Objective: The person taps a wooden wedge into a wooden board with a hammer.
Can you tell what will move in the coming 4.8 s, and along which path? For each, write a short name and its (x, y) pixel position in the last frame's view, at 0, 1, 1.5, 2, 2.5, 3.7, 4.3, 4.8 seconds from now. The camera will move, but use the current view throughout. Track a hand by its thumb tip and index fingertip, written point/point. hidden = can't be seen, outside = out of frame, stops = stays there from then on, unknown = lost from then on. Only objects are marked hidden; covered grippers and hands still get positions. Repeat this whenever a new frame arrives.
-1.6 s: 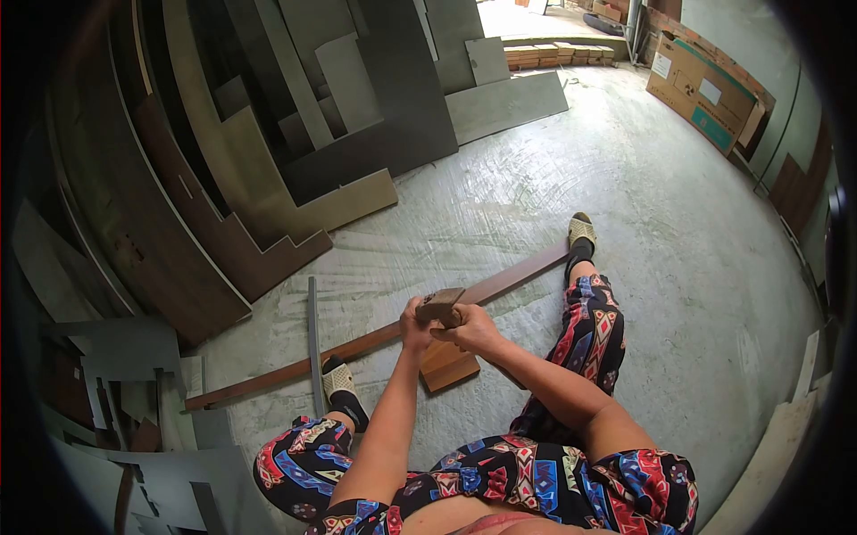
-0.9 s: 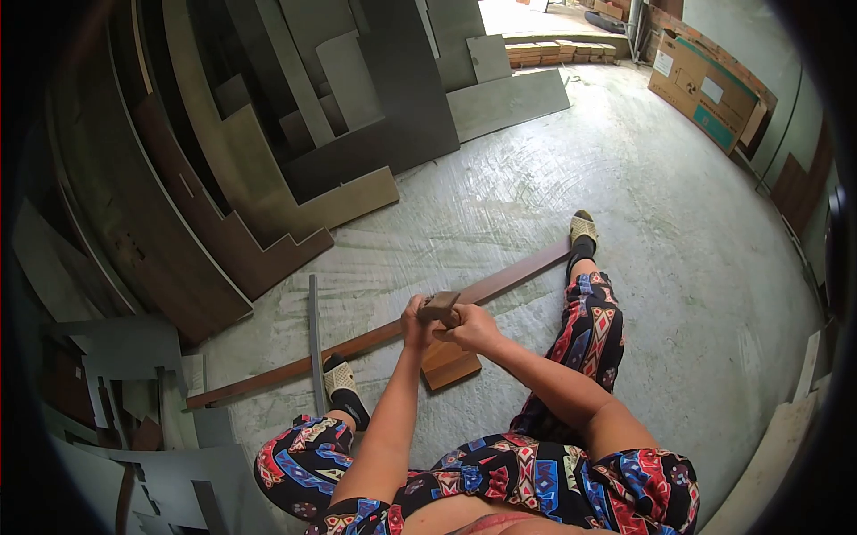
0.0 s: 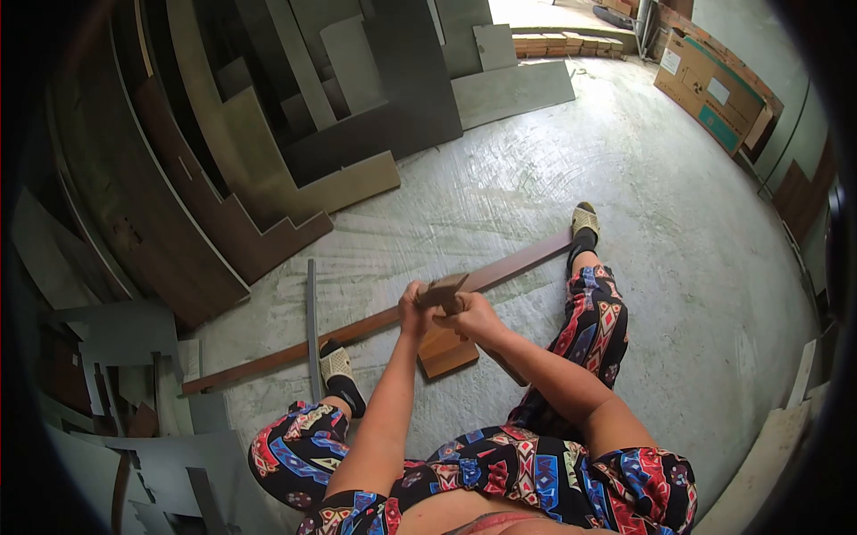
hammer with wooden handle: (446, 294) (499, 312) (498, 311) (465, 262) (438, 288) (445, 284) (442, 291) (441, 290)
wooden-handled chisel (wedge): (419, 294) (401, 292) (403, 292) (407, 290) (411, 289) hidden (417, 291) (415, 293)
left hand: (436, 297)/(427, 294) (415, 284)/(408, 287) (420, 286)/(411, 287) (426, 287)/(417, 289) (432, 287)/(425, 286) (438, 293)/(430, 289) stops
right hand: (436, 316)/(447, 315) (491, 329)/(499, 332) (490, 330)/(499, 333) (448, 283)/(454, 285) (425, 309)/(432, 303) (430, 307)/(438, 300) stops

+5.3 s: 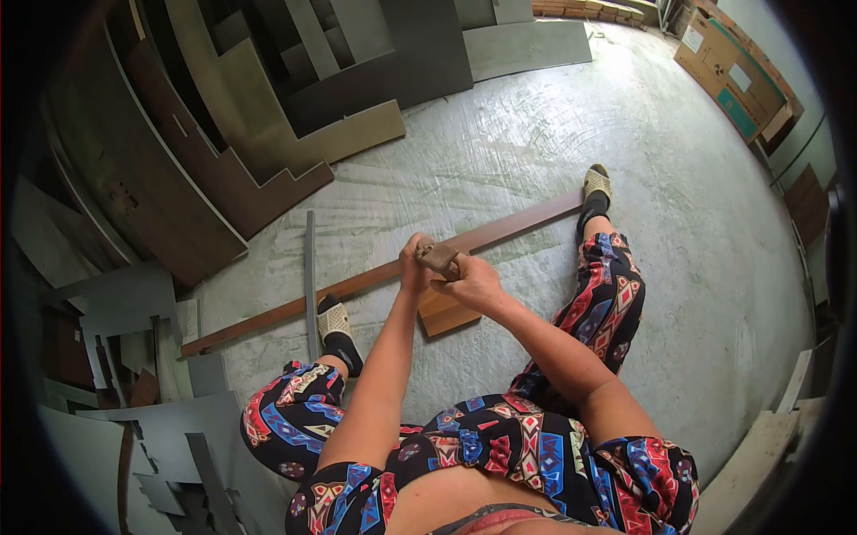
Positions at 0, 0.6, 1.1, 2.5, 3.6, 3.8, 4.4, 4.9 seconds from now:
hammer with wooden handle: (441, 261) (444, 255) (445, 257) (448, 253) (451, 251) (452, 250) (472, 233) (468, 238)
left hand: (438, 251)/(432, 248) (428, 245)/(431, 246) (430, 250)/(431, 247) (436, 246)/(432, 245) (439, 248)/(435, 246) (438, 249)/(434, 247) (420, 235)/(412, 237) (433, 242)/(424, 242)
right hand: (434, 283)/(450, 270) (434, 279)/(441, 266) (435, 280)/(439, 264) (436, 272)/(443, 265) (438, 271)/(443, 261) (439, 271)/(448, 266) (453, 253)/(464, 258) (450, 260)/(454, 257)

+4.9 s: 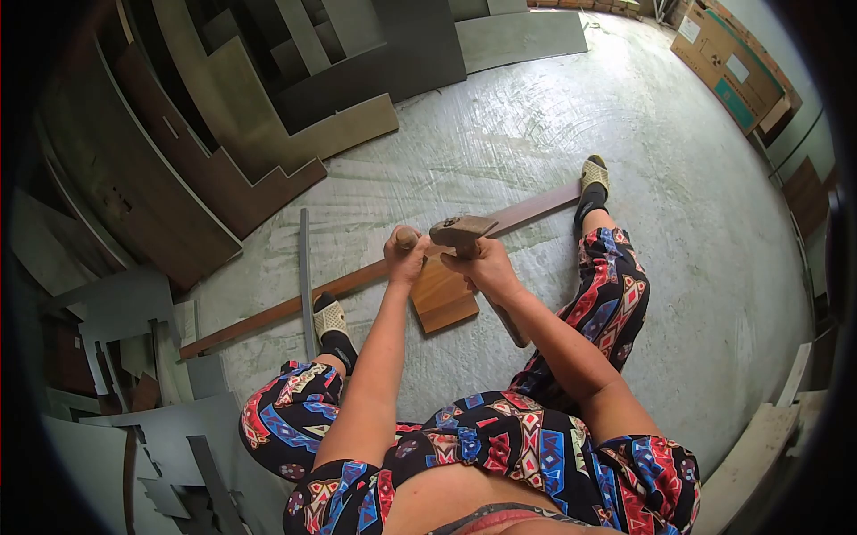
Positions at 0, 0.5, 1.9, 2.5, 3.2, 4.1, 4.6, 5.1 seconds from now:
hammer with wooden handle: (462, 234) (441, 245) (443, 248) (440, 250) (444, 252) (438, 254) stops
right hand: (444, 257)/(448, 254) (430, 265)/(434, 251) (434, 267)/(440, 257) (432, 272)/(436, 258) (428, 273)/(434, 260) stops

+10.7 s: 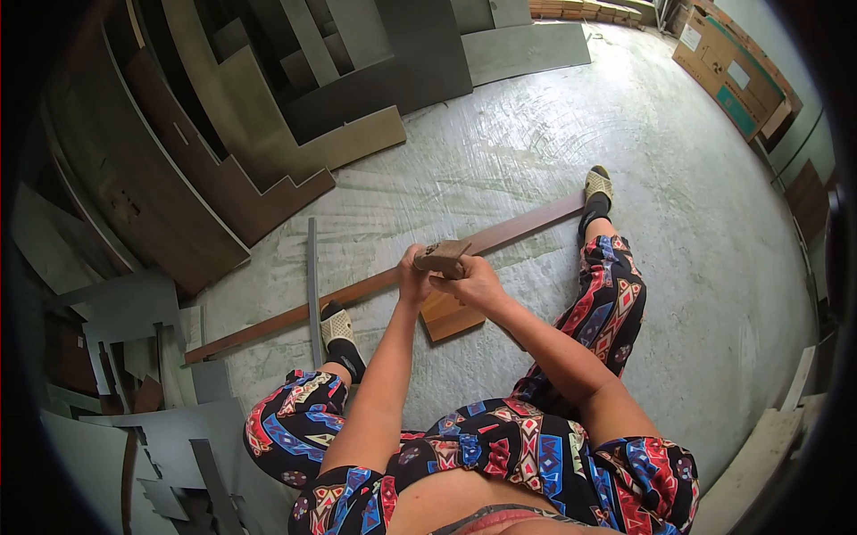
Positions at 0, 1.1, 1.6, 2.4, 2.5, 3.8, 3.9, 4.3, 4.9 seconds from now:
wooden-handled chisel (wedge): (418, 255) (393, 257) (424, 254) (420, 254) stops
left hand: (430, 257)/(428, 257) (409, 249)/(403, 251) (444, 258)/(437, 256) (439, 257)/(433, 256) stops

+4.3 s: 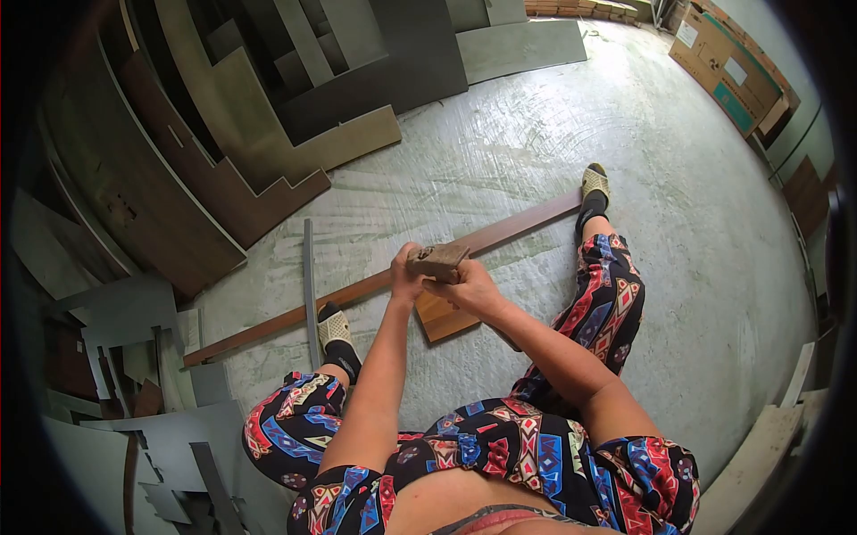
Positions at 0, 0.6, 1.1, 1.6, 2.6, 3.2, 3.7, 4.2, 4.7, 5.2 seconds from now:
hammer with wooden handle: (439, 262) (437, 265) (442, 262) (442, 262) (435, 263) (434, 267) (438, 265) (470, 253) (472, 283) (459, 309)
right hand: (428, 283)/(432, 274) (427, 283)/(433, 275) (426, 281)/(430, 274) (430, 278)/(434, 277) (425, 281)/(432, 278) (426, 284)/(431, 279) (429, 283)/(437, 285) (456, 267)/(465, 273) (474, 298)/(484, 294) (471, 323)/(477, 310)

